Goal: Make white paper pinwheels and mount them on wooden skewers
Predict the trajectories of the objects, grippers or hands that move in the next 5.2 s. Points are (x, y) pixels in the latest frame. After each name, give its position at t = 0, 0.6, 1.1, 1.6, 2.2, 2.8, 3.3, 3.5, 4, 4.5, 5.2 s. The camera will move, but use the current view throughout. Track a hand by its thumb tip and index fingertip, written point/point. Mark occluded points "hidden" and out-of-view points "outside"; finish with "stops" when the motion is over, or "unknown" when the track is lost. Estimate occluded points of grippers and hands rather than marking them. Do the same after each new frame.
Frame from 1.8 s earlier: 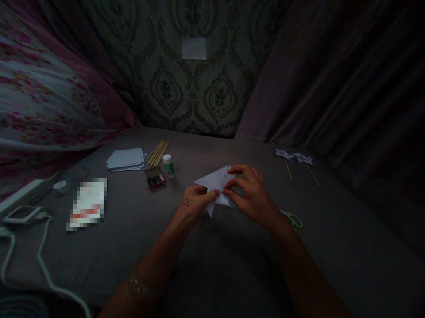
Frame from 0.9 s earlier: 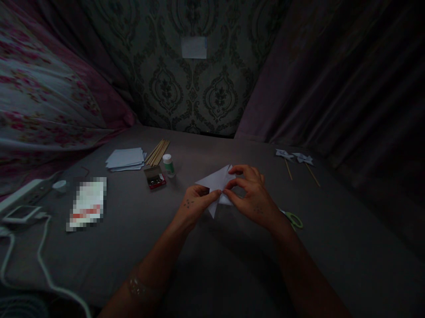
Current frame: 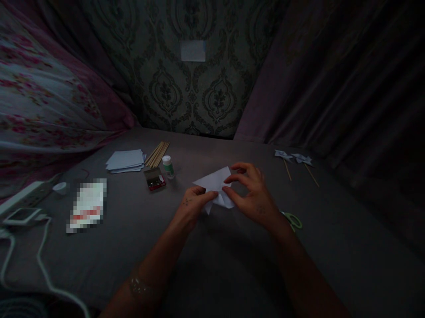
white paper pinwheel: (218, 189) (226, 196) (222, 197) (221, 198) (216, 192) (215, 191) (216, 191) (216, 192) (215, 193) (219, 191) (220, 190)
left hand: (219, 193)/(216, 194) (226, 201)/(224, 201) (223, 200)/(219, 202) (222, 202)/(215, 207) (215, 193)/(210, 196) (214, 191)/(211, 193) (217, 192)/(214, 193) (217, 193)/(213, 193) (215, 192)/(215, 192) (218, 193)/(218, 191) (218, 188)/(215, 188)
right hand: (228, 186)/(227, 184) (237, 178)/(238, 181) (232, 182)/(232, 183) (231, 185)/(228, 187) (222, 190)/(220, 190) (219, 192)/(217, 191) (221, 191)/(218, 190) (221, 192)/(218, 191) (222, 195)/(215, 194) (223, 188)/(222, 186) (221, 189)/(221, 188)

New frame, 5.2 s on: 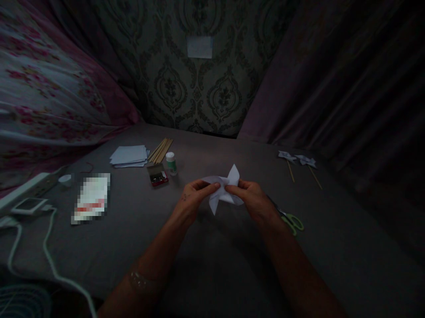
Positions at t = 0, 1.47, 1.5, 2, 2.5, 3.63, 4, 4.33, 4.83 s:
white paper pinwheel: (222, 188) (226, 183) (225, 183) (220, 188) (216, 192) (209, 184) (176, 183) (129, 202) (126, 201)
left hand: (221, 185)/(218, 186) (217, 180)/(216, 180) (219, 182)/(218, 182) (221, 189)/(220, 189) (216, 195)/(215, 196) (207, 184)/(206, 181) (175, 185)/(174, 180) (129, 206)/(129, 201) (127, 203)/(126, 199)
right hand: (224, 187)/(224, 186) (230, 183)/(230, 180) (229, 183)/(229, 181) (220, 186)/(222, 187) (217, 192)/(218, 191) (230, 175)/(226, 182) (232, 172)/(229, 177) (190, 180)/(193, 182) (160, 179)/(159, 179)

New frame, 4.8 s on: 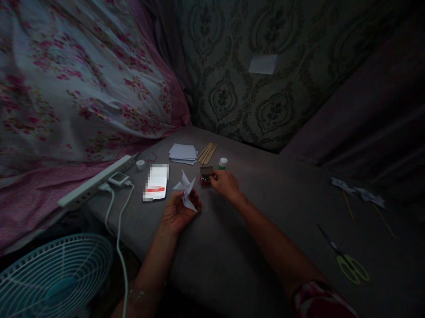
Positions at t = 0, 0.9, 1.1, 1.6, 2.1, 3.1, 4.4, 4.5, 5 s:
white paper pinwheel: (187, 191) (186, 191) (186, 191) (187, 190) (186, 189) (231, 191) (250, 195) (250, 195) (254, 199)
small metal pin: hidden hidden hidden (215, 178) hidden hidden (277, 201) (269, 200) (256, 202)
left hand: (187, 193)/(187, 189) (186, 192)/(186, 190) (187, 193)/(187, 190) (187, 193)/(187, 189) (188, 191)/(186, 189) (232, 194)/(229, 186) (248, 196)/(244, 198) (248, 196)/(245, 199) (253, 200)/(252, 203)
right hand: (211, 178)/(209, 177) (211, 175)/(210, 175) (212, 176)/(212, 175) (214, 179)/(214, 181) (264, 204)/(261, 206) (270, 214)/(267, 213) (279, 201)/(277, 202) (270, 200)/(269, 201) (258, 202)/(257, 203)

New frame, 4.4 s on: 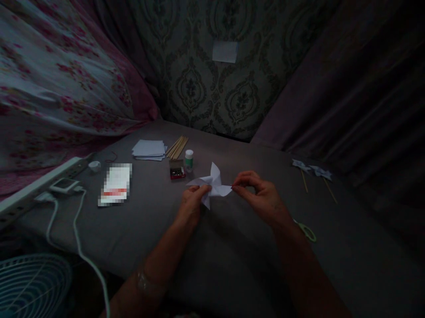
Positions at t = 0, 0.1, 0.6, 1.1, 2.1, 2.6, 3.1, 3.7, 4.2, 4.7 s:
white paper pinwheel: (213, 185) (213, 185) (214, 189) (216, 190) (218, 192) (219, 192) (220, 192) (218, 194) (218, 193) (219, 188)
small metal pin: (232, 187) (224, 188) (216, 192) (217, 192) (219, 194) stops
left hand: (211, 187)/(207, 190) (211, 187)/(209, 190) (214, 190)/(213, 193) (216, 192)/(216, 194) (217, 193)/(215, 195) (217, 194)/(218, 195) (220, 194)/(220, 195) (216, 193)/(215, 199) (217, 196)/(219, 197) (220, 197)/(218, 194)
right hand: (233, 187)/(233, 188) (225, 188)/(225, 189) (217, 191)/(217, 193) (220, 192)/(218, 193) (223, 193)/(220, 195) stops

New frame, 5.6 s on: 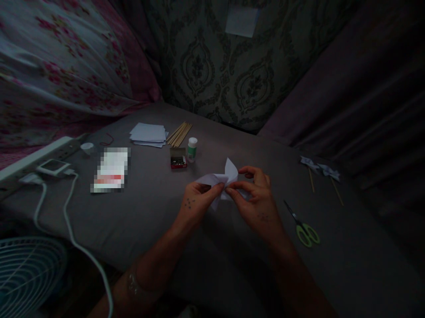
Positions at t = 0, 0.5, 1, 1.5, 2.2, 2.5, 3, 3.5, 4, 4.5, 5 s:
right hand: (229, 189)/(226, 191) (227, 188)/(225, 190) (228, 188)/(227, 190) (229, 186)/(228, 187) (229, 185)/(231, 186) (228, 184)/(238, 174) (228, 185)/(227, 182) (226, 186)/(225, 184) stops

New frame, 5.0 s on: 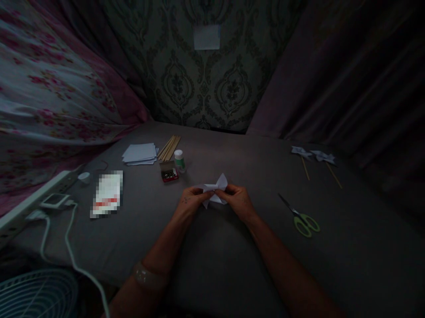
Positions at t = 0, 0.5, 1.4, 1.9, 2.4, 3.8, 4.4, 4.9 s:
white paper pinwheel: (215, 190) (218, 183) (239, 180) (231, 175) (227, 195) (232, 221) (231, 219) (227, 211)
left hand: (216, 192)/(213, 190) (215, 185)/(211, 181) (189, 171)/(187, 172) (232, 186)/(225, 179) (227, 195)/(225, 189) (218, 220)/(231, 212) (216, 225)/(229, 213) (223, 206)/(225, 202)
right hand: (215, 191)/(214, 190) (220, 188)/(218, 181) (242, 181)/(242, 178) (234, 183)/(233, 175) (233, 195)/(234, 190) (246, 213)/(233, 214) (245, 213)/(231, 213) (236, 202)/(227, 201)

